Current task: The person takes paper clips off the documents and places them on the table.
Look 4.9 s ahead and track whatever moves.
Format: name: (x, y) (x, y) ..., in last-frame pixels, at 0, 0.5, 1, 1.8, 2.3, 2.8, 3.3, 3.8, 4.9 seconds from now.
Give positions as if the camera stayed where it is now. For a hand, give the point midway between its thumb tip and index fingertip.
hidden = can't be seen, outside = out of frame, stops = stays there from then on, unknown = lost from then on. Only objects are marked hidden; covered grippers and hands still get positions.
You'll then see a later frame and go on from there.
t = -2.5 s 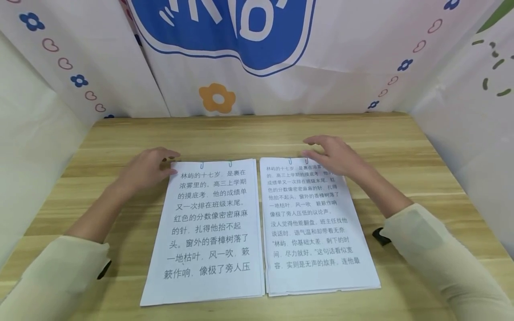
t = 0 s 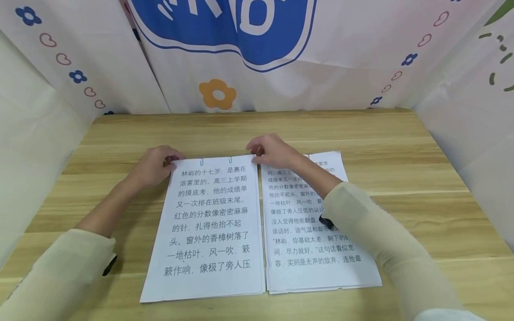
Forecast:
right hand: (243, 155) (241, 153) (239, 151) (240, 151) (241, 152) (238, 151) (232, 149) (228, 148) (220, 147)

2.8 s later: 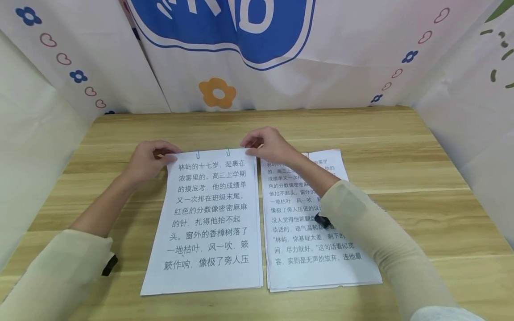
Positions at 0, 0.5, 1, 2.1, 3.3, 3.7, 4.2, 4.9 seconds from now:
left hand: (171, 155) (171, 155) (170, 154) (171, 154) (180, 150) (188, 151) stops
right hand: (238, 150) (232, 147) (228, 146) (220, 146) (234, 148) stops

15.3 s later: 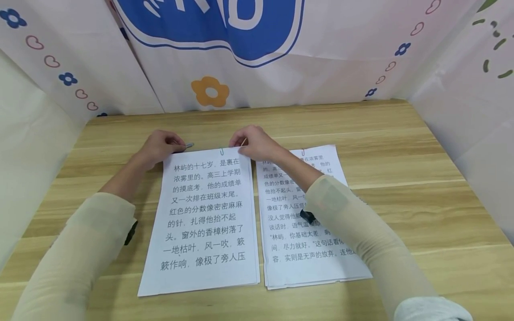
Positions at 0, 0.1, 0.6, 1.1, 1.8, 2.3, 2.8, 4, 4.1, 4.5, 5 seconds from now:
left hand: (178, 147) (178, 147) (178, 147) (178, 147) (181, 142) (192, 141) (202, 144) (213, 149) stops

